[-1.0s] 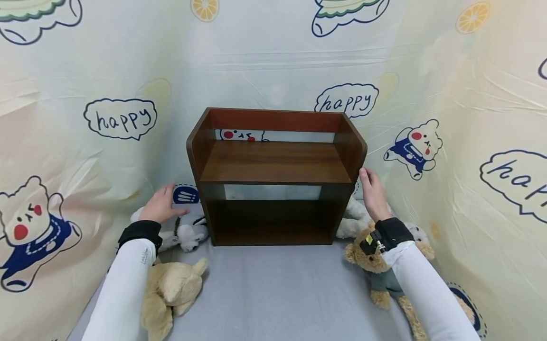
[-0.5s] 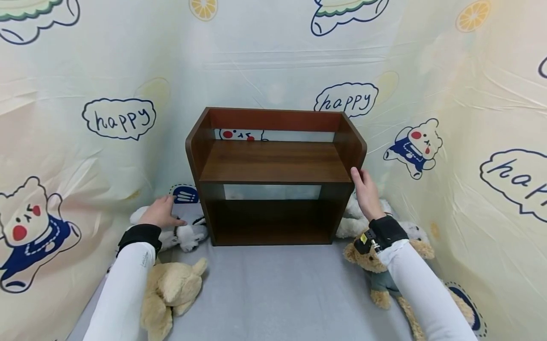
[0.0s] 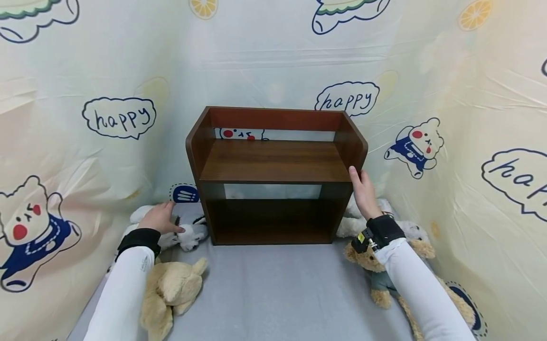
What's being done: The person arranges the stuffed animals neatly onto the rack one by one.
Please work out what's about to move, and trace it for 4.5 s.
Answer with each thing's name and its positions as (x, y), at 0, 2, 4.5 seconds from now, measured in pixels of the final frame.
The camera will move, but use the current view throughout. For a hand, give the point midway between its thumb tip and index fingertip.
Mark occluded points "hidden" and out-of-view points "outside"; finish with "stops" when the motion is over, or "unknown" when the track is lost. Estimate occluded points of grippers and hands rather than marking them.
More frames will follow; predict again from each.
left hand: (170, 218) (144, 242) (130, 281)

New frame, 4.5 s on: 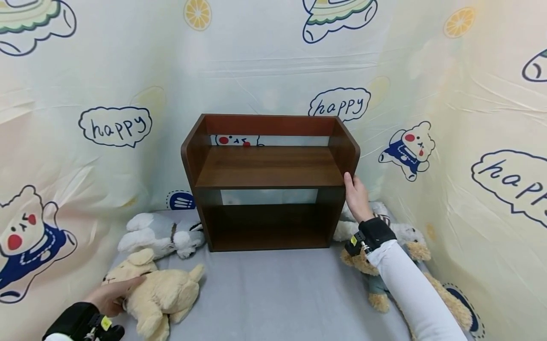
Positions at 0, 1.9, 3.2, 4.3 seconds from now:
cream plush puppy: (156, 291) (160, 289) (168, 266) (189, 245)
left hand: (126, 289) (144, 287) (150, 256) (169, 230)

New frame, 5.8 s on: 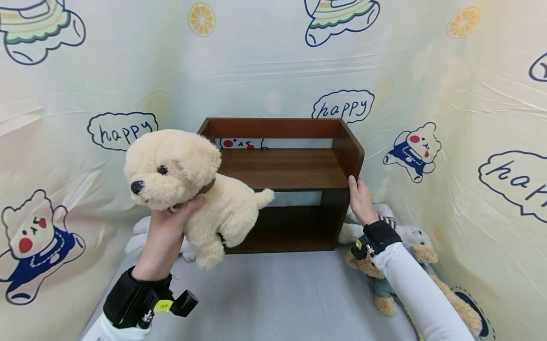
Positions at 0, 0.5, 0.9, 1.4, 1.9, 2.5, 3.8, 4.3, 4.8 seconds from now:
cream plush puppy: (208, 197) (209, 179) (214, 165) (215, 156) (218, 142) (222, 140) (225, 140) (229, 142) (230, 145)
left hand: (186, 185) (191, 167) (197, 153) (195, 142) (196, 131) (199, 128) (207, 134) (215, 138) (219, 148)

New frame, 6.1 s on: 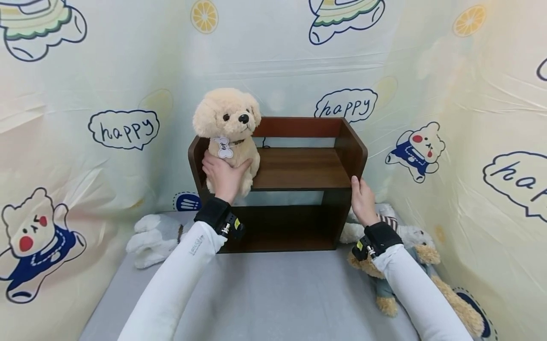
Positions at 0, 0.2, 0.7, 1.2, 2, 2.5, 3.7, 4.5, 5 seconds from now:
left hand: (221, 153) (222, 151) (223, 148) (222, 149) (218, 156) (221, 163) (223, 201) (196, 223) (183, 222)

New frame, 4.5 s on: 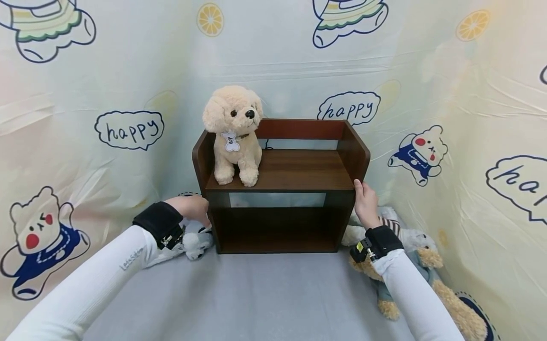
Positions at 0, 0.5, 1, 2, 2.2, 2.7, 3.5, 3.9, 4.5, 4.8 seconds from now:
grey and white plush husky: (176, 247) (176, 247) (176, 247) (176, 247) (176, 247) (176, 247) (180, 235) (180, 234) (174, 236) (173, 237)
left hand: (200, 223) (187, 222) unknown

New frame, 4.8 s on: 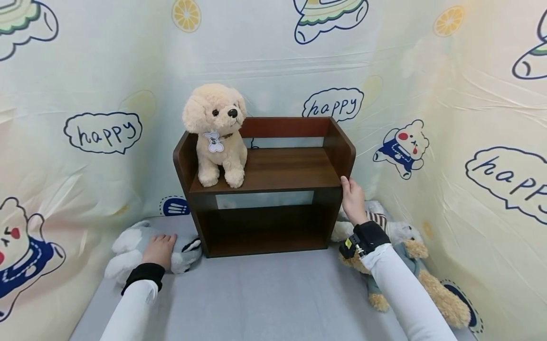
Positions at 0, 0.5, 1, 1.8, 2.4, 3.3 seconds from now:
grey and white plush husky: (147, 250) (148, 250) (145, 251) (145, 257) (156, 261) (178, 269)
left hand: (162, 244) (162, 249) (159, 253) (156, 259) (171, 264) (192, 264)

